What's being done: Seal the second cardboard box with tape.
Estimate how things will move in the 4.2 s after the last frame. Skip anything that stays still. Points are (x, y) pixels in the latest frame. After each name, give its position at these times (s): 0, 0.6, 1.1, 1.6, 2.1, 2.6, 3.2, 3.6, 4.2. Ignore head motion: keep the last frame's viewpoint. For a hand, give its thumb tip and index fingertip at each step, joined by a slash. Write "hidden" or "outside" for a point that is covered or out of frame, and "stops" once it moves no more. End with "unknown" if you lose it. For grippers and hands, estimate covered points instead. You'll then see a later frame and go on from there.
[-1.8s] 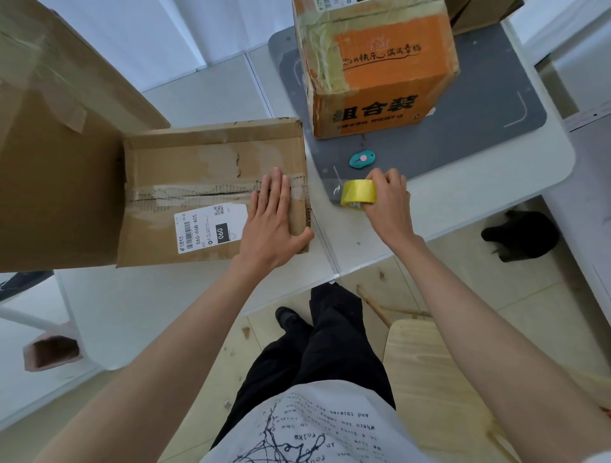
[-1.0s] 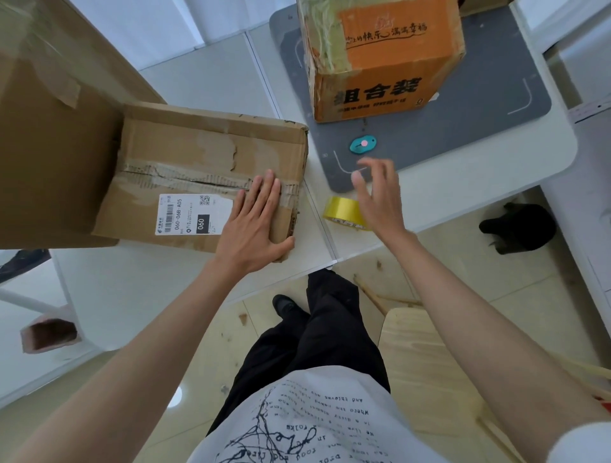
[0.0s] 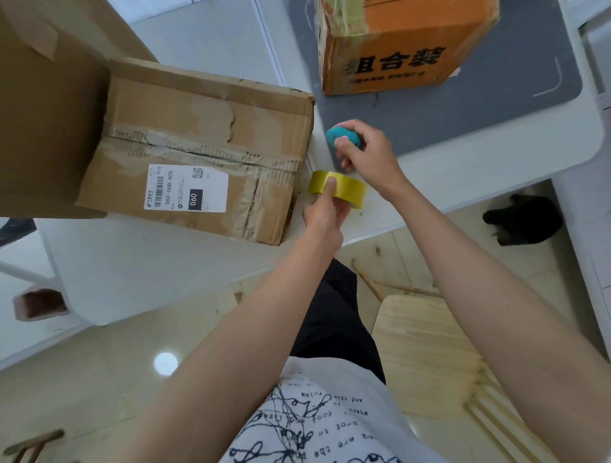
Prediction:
yellow tape roll: (337, 189) (357, 199) (358, 201) (357, 198) (356, 200) (361, 198) (364, 201) (363, 202) (360, 205)
small teal box cutter: (343, 137) (345, 164) (329, 175) (335, 146) (329, 176) (351, 147) (363, 110) stops
left hand: (336, 180)/(341, 190) (356, 183)/(360, 193) (357, 184)/(362, 195) (358, 183)/(358, 196) (357, 185)/(363, 193) (364, 185)/(362, 196) (374, 190)/(371, 194) (369, 199)/(371, 198) (371, 209)/(372, 207)
right hand: (341, 140)/(337, 134) (348, 169)/(335, 166) (332, 179)/(319, 182) (339, 153)/(328, 151) (333, 172)/(323, 181) (357, 149)/(347, 150) (350, 173)/(363, 176) (319, 177)/(318, 161) (314, 184)/(316, 169)

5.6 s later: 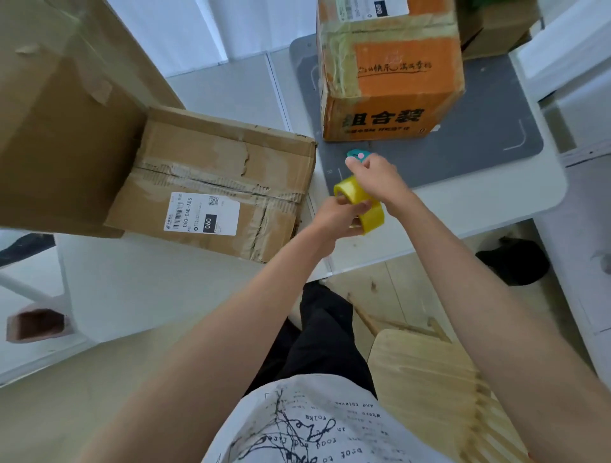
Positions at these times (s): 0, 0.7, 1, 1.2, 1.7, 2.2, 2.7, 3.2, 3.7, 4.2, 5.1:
yellow tape roll: (360, 203) (215, 34) outside outside outside outside (180, 54) (191, 15) (190, 26) (210, 32) (210, 62)
left hand: (367, 204)/(364, 205) (206, 30)/outside (134, 3)/outside outside outside (129, 6)/outside (171, 63)/outside (178, 28)/outside outside outside outside
right hand: (351, 155)/(357, 172) (194, 13)/(190, 19) outside outside outside outside (159, 31)/(160, 44) outside/(180, 12) outside/(158, 10) (172, 5)/(175, 16) (183, 62)/(190, 35)

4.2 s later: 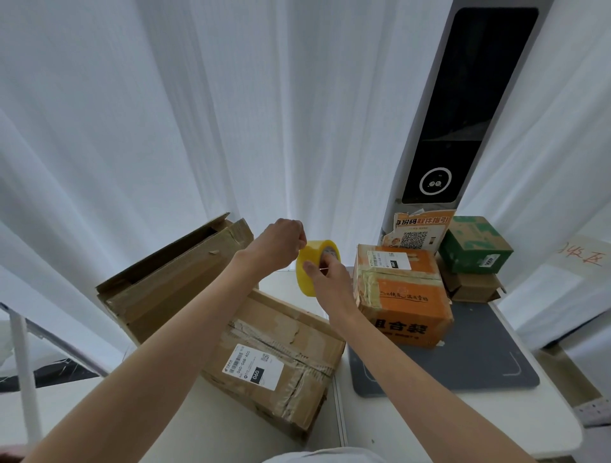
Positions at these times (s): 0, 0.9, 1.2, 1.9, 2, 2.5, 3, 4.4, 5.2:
brown cardboard box with white shipping label: (275, 358) (275, 358) (275, 358) (275, 358) (275, 358) (269, 354) (268, 355) (276, 324) (276, 324)
yellow tape roll: (316, 267) (312, 277) (307, 291) (308, 308) (306, 312) (288, 340) (288, 340) (301, 320) (315, 367)
left hand: (293, 240)/(298, 241) (305, 253)/(308, 251) (308, 262)/(303, 266) (296, 271)/(299, 271) (293, 276)/(297, 277) (290, 343)/(284, 318) (287, 339)/(283, 320) (296, 301)/(292, 298) (312, 312)/(310, 313)
right hand: (308, 259)/(307, 261) (302, 276)/(307, 267) (300, 297)/(303, 279) (304, 294)/(303, 298) (303, 298)/(302, 305) (331, 347)/(334, 357) (318, 353)/(309, 370) (310, 331)/(306, 334) (311, 352)/(306, 367)

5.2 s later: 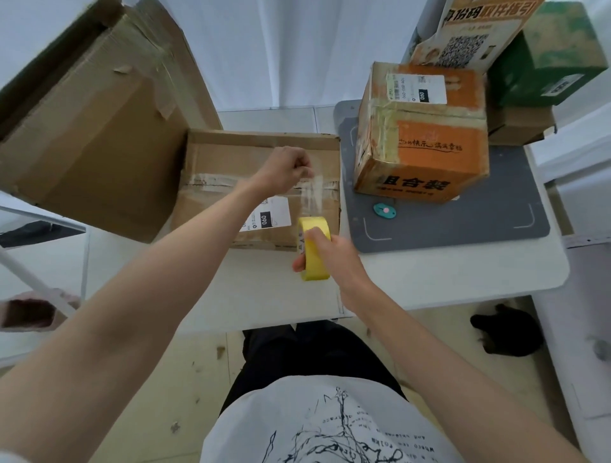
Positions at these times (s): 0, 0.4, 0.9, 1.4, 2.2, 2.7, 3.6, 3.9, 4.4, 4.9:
brown cardboard box with white shipping label: (260, 189) (260, 189) (260, 189) (260, 189) (258, 187) (263, 189) (255, 218) (256, 195) (251, 171) (247, 165)
yellow tape roll: (314, 248) (317, 273) (311, 279) (309, 278) (308, 272) (309, 272) (309, 272) (309, 272) (309, 272) (319, 116)
left hand: (307, 173)/(304, 174) (309, 168)/(305, 169) (309, 180)/(308, 180) (312, 183)/(305, 177) (303, 224)/(299, 183) (225, 246)/(201, 194) (203, 177)/(192, 184) (208, 146)/(192, 163) (279, 206)/(279, 115) (266, 199)/(284, 108)
right hand: (309, 232)/(302, 248) (309, 248)/(301, 266) (306, 257)/(296, 271) (304, 257)/(296, 270) (302, 259)/(302, 263) (318, 243)/(341, 218) (331, 159)/(338, 170) (345, 126)/(342, 135) (359, 96)/(343, 104) (310, 106)/(306, 113)

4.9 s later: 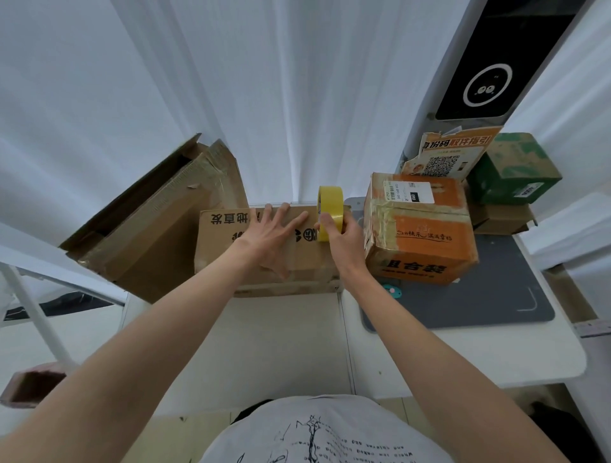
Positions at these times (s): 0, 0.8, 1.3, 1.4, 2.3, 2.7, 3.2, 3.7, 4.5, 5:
brown cardboard box with white shipping label: (271, 250) (275, 249) (277, 249) (276, 249) (278, 248) (279, 245) (278, 244) (278, 272) (281, 324) (283, 327)
yellow tape roll: (330, 213) (334, 265) (335, 283) (334, 286) (327, 293) (325, 292) (325, 294) (339, 261) (264, 252) (258, 268)
left hand: (286, 278)/(303, 209) (288, 273)/(304, 207) (288, 273)/(305, 206) (288, 274)/(306, 206) (318, 241)/(304, 194) (338, 255)/(340, 226) (302, 269)/(320, 207) (305, 256)/(293, 208) (246, 277)/(241, 281) (226, 262)/(240, 272)
right hand: (323, 211)/(320, 215) (330, 244)/(328, 250) (328, 261)/(327, 268) (327, 263)/(326, 270) (321, 278)/(322, 280) (322, 272)/(320, 276) (323, 277)/(323, 278) (331, 261)/(345, 262) (276, 256)/(273, 238) (264, 268)/(262, 254)

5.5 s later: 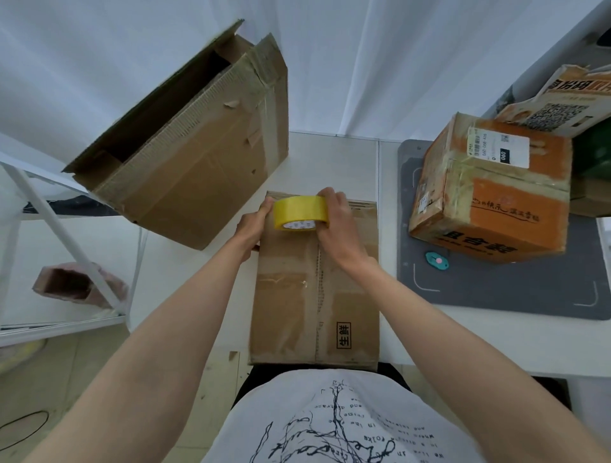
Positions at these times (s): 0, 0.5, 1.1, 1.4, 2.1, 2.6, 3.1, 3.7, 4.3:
yellow tape roll: (301, 213) (370, 216) (389, 222) (397, 224) (399, 228) (395, 228) (395, 227) (394, 229) (396, 240)
left hand: (271, 200)/(276, 222) (268, 194)/(273, 216) (270, 193)/(276, 217) (270, 193)/(276, 216) (271, 192)/(276, 217) (271, 195)/(268, 211) (335, 209)/(315, 179) (382, 221)/(356, 199) (380, 227)/(349, 210)
right hand: (325, 220)/(319, 201) (393, 222)/(387, 200) (414, 224)/(404, 204) (415, 225)/(406, 206) (388, 232)/(403, 219) (384, 231)/(395, 218) (382, 231)/(394, 218) (381, 235)/(393, 217) (394, 246)/(422, 227)

